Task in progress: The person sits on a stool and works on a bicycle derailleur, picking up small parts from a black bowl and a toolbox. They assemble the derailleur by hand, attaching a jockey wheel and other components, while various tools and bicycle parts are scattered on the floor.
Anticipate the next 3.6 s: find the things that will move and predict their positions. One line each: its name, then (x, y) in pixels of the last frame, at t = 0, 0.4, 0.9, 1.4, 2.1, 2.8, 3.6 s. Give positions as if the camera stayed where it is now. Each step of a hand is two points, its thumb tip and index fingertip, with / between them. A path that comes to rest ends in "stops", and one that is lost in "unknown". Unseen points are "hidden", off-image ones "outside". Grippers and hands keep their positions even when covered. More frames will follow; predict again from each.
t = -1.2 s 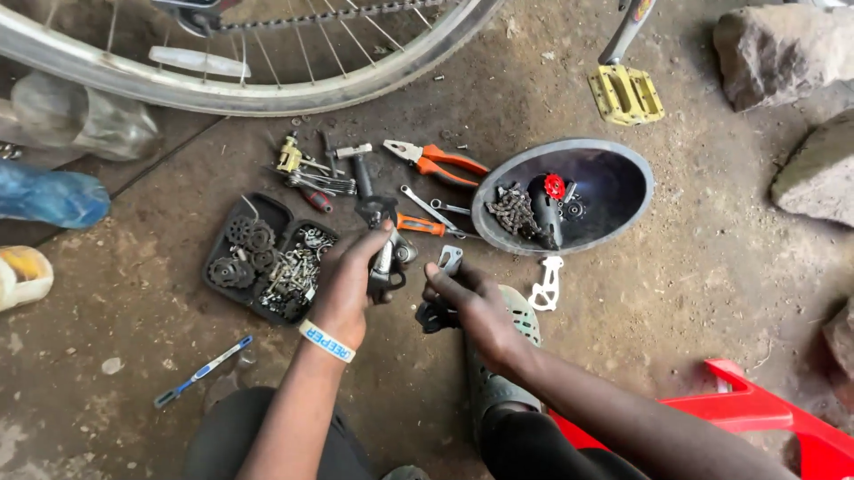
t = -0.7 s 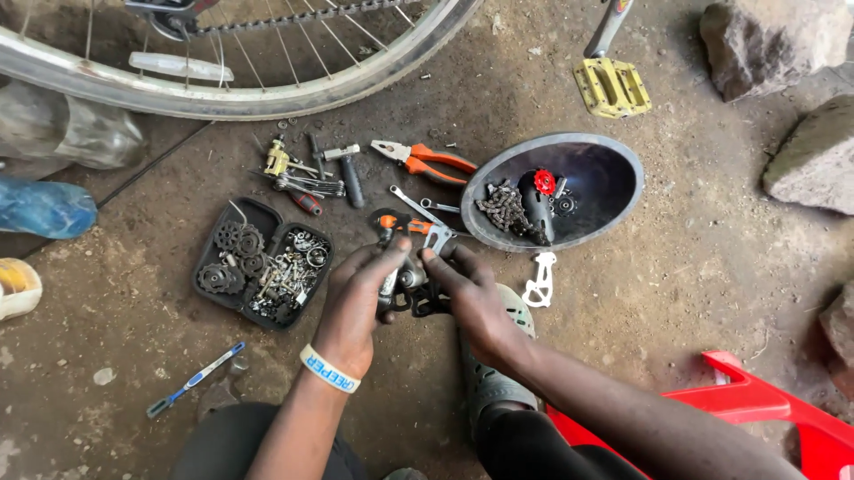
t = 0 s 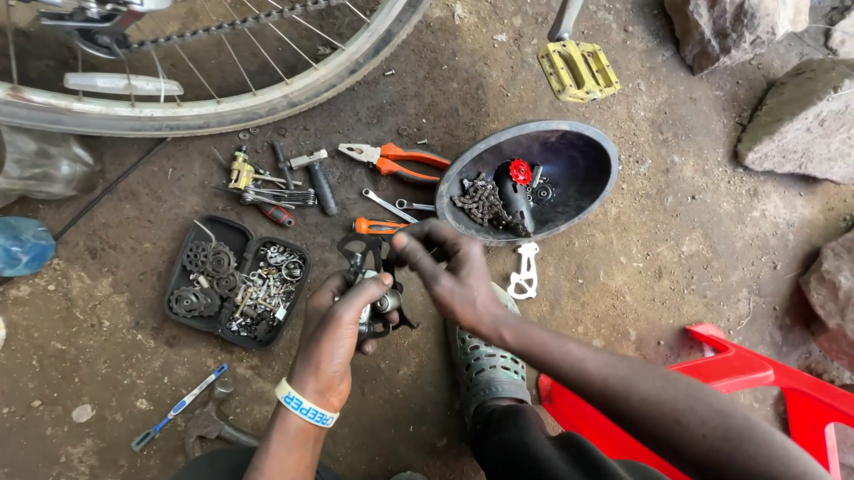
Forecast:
black and silver derailleur: (372, 287) (388, 292) (380, 288) (345, 282) (345, 286) (335, 291) (337, 288)
black derailleur cage plate: (398, 287) (411, 282) (403, 276) (366, 269) (366, 272) (358, 274) (358, 278)
bicycle chain: (480, 201) (480, 201) (500, 193) (586, 158) (508, 168) (472, 200) (477, 198)
left hand: (386, 277)/(384, 284) (407, 283)/(403, 288) (399, 280)/(395, 287) (360, 272)/(359, 270) (358, 273)/(358, 276) (348, 278)/(351, 278) (337, 282)/(352, 285)
right hand: (398, 238)/(401, 248) (479, 221)/(488, 173) (511, 194)/(512, 183) (628, 162)/(633, 142) (535, 170)/(540, 154) (564, 169)/(551, 154) (535, 191)/(556, 186)

